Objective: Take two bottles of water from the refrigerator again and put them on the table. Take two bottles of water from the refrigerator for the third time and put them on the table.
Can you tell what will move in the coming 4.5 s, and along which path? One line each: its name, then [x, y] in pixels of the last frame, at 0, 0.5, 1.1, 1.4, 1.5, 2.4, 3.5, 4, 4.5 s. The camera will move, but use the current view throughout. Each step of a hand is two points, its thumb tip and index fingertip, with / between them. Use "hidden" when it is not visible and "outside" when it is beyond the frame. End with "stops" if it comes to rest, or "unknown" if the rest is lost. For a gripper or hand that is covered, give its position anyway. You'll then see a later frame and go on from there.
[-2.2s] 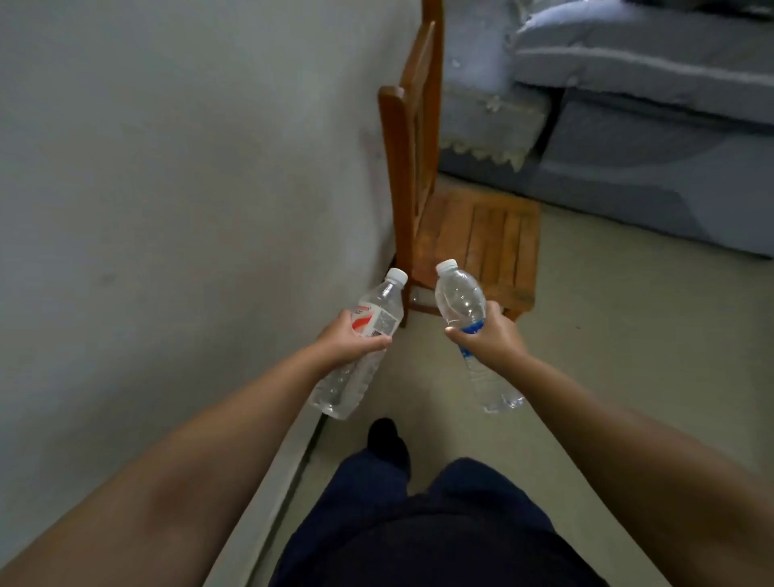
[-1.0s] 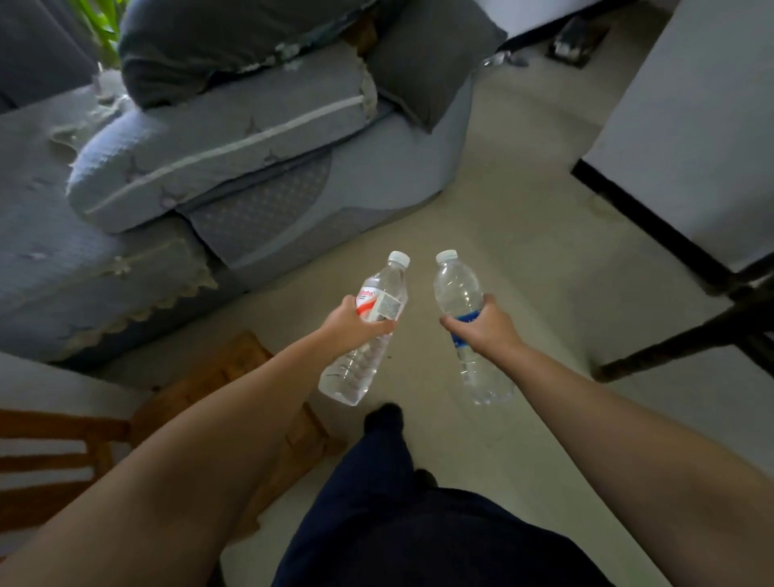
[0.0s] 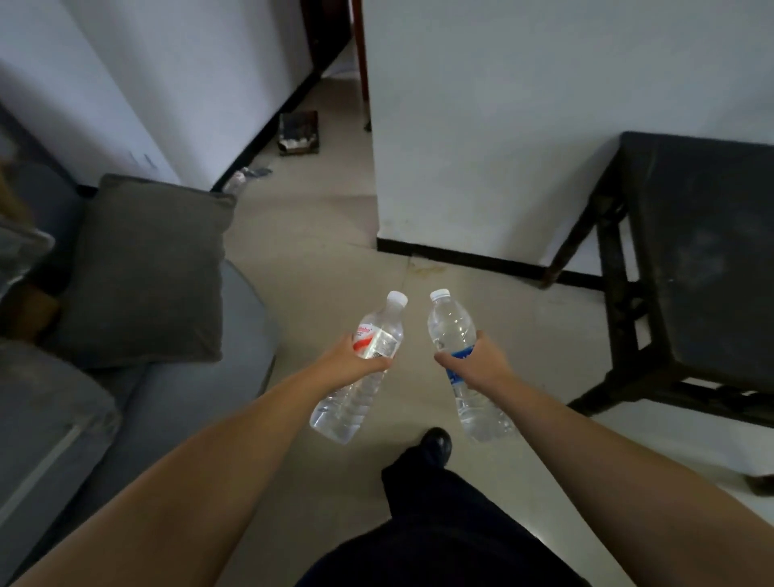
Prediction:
clear water bottle with red and white label: [360, 367] [460, 220] [567, 135] [639, 150] [669, 159] outside outside outside hidden
clear water bottle with blue label: [467, 366] [545, 247] [630, 194] [686, 209] [717, 219] outside outside outside hidden
left hand: [396, 360]/[375, 342] [489, 219]/[468, 212] [589, 139]/[580, 134] [660, 155]/[654, 154] [690, 165]/[683, 164] outside outside [721, 135]/[720, 138] [576, 110]/[574, 115]
right hand: [434, 355]/[459, 341] [519, 228]/[537, 231] [622, 163]/[648, 179] [687, 172]/[710, 195] [719, 181]/[742, 206] outside outside outside/[770, 176] [629, 119]/[626, 130]

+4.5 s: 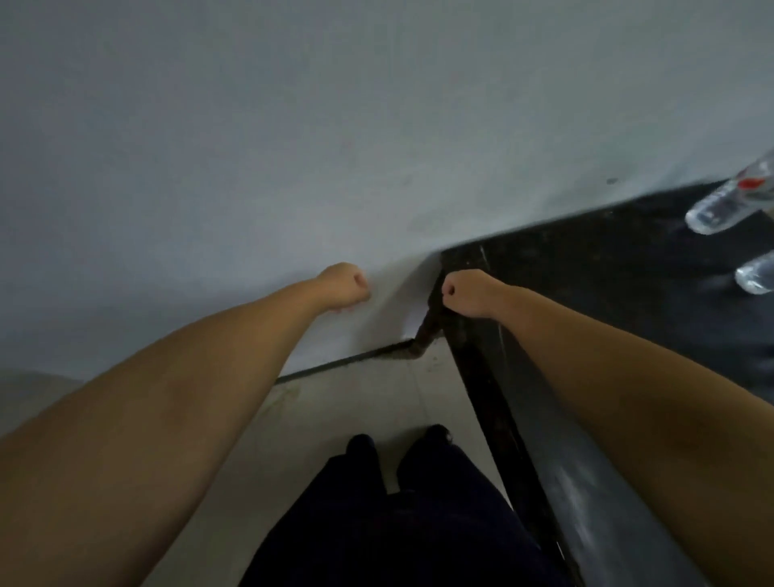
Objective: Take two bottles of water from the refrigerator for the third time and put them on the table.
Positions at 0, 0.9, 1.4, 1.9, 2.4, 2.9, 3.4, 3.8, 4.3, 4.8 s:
left hand: [365, 295]/[366, 301] [166, 503]/[166, 502] outside outside unknown
right hand: [447, 292]/[448, 296] [208, 396]/[222, 386] outside outside outside unknown

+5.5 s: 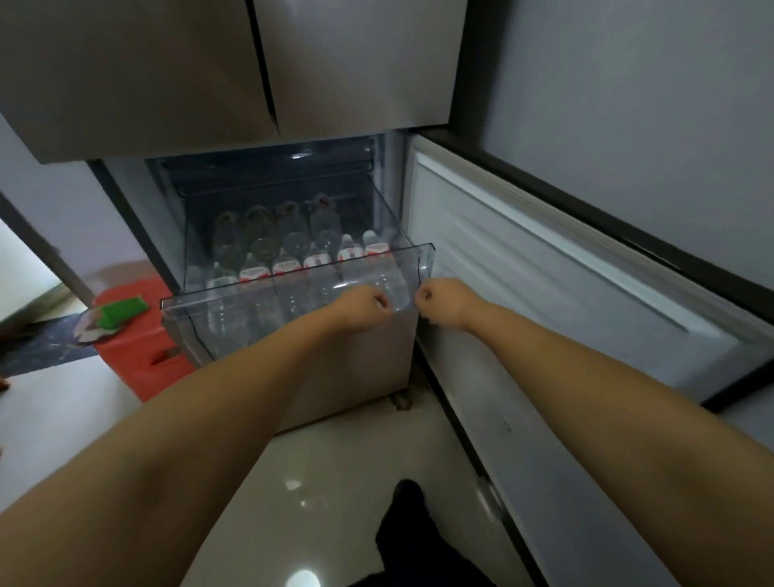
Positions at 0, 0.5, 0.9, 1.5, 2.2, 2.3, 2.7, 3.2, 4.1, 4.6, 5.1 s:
clear water bottle with red and white label: [294, 230] [294, 230] [294, 227] [300, 240] [300, 264] [300, 264] [307, 243] [343, 222] [540, 537] outside outside
clear water bottle with red and white label: [325, 225] [325, 225] [326, 222] [335, 229] [336, 253] [336, 254] [345, 240] [390, 233] outside outside hidden
left hand: [389, 310]/[389, 313] [325, 225]/[322, 228] [315, 224]/[303, 222] [312, 230]/[308, 231] [319, 239]/[294, 256] [322, 246]/[293, 257] [319, 220]/[320, 239] [345, 185]/[367, 216] outside/[568, 525] outside outside
right hand: [423, 299]/[425, 316] [357, 212]/[357, 222] [318, 207]/[326, 210] [326, 217]/[332, 220] [316, 234]/[341, 239] [318, 238]/[337, 240] [329, 216]/[330, 228] [382, 192]/[369, 213] outside outside unknown

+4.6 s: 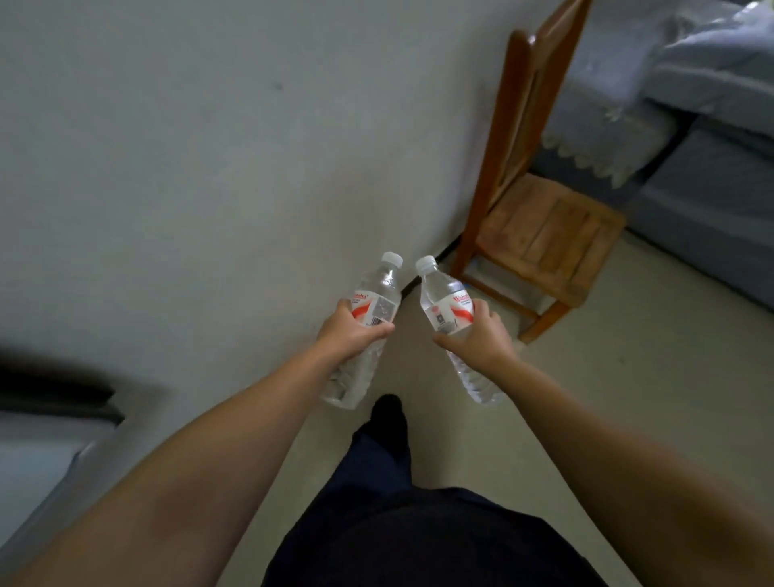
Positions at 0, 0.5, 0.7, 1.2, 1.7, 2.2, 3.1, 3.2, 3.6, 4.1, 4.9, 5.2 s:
clear water bottle with red and white label: [364, 330] [459, 232] [534, 229] [751, 246] outside outside outside outside outside hidden hidden hidden
clear water bottle with red and white label: [458, 330] [555, 271] [629, 285] outside outside outside outside outside outside outside hidden hidden
left hand: [393, 323]/[361, 306] [493, 227]/[470, 210] [570, 229]/[547, 208] outside/[768, 229] outside outside outside outside unknown
right hand: [433, 332]/[463, 305] [530, 244]/[571, 245] [613, 251]/[650, 261] outside outside outside outside outside unknown

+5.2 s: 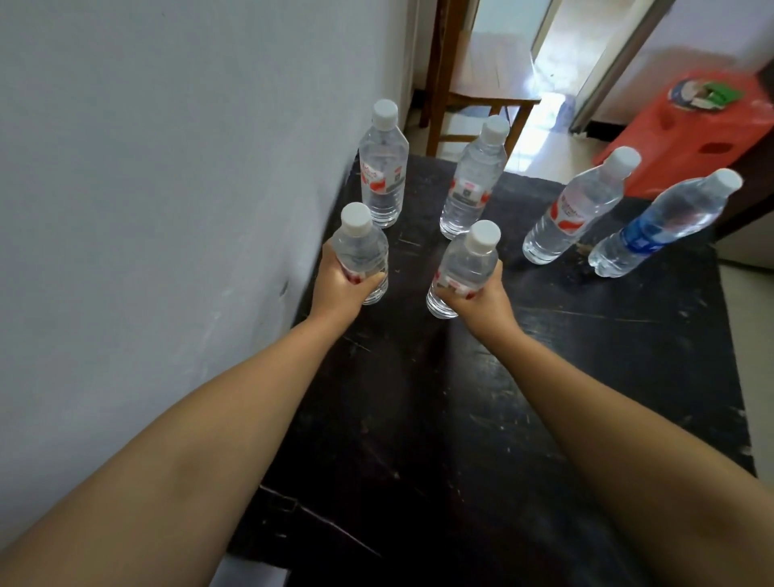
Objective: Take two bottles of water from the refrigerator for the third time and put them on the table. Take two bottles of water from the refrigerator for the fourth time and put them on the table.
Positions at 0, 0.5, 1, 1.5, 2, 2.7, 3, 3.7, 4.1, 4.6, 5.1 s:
clear water bottle with red and white label: [463, 270] [451, 249] [451, 249] [451, 249] hidden hidden hidden hidden hidden hidden hidden
left hand: [383, 275]/[348, 239] [355, 356]/[329, 334] [296, 494]/[287, 490] outside outside outside outside outside outside outside outside
right hand: [436, 290]/[474, 256] [463, 363]/[467, 348] [392, 446]/[393, 439] outside outside outside outside outside unknown

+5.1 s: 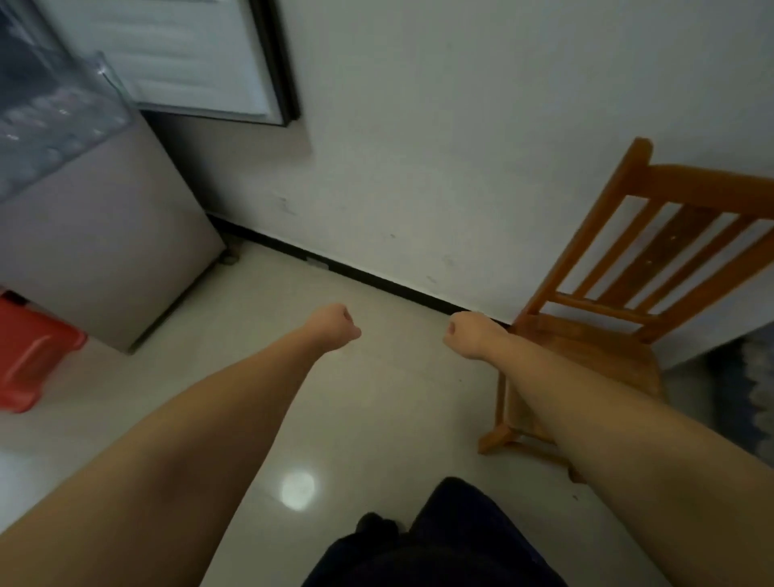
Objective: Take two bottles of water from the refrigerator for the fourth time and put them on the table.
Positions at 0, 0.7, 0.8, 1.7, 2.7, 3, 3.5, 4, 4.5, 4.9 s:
left hand: [358, 329]/[348, 327] [271, 218]/[270, 219] [242, 220]/[240, 220] [24, 128]/[22, 130] outside outside outside outside outside outside
right hand: [450, 334]/[458, 345] [332, 197]/[337, 204] [303, 197]/[310, 203] [62, 121]/[70, 122] outside outside outside outside/[1, 101] outside outside

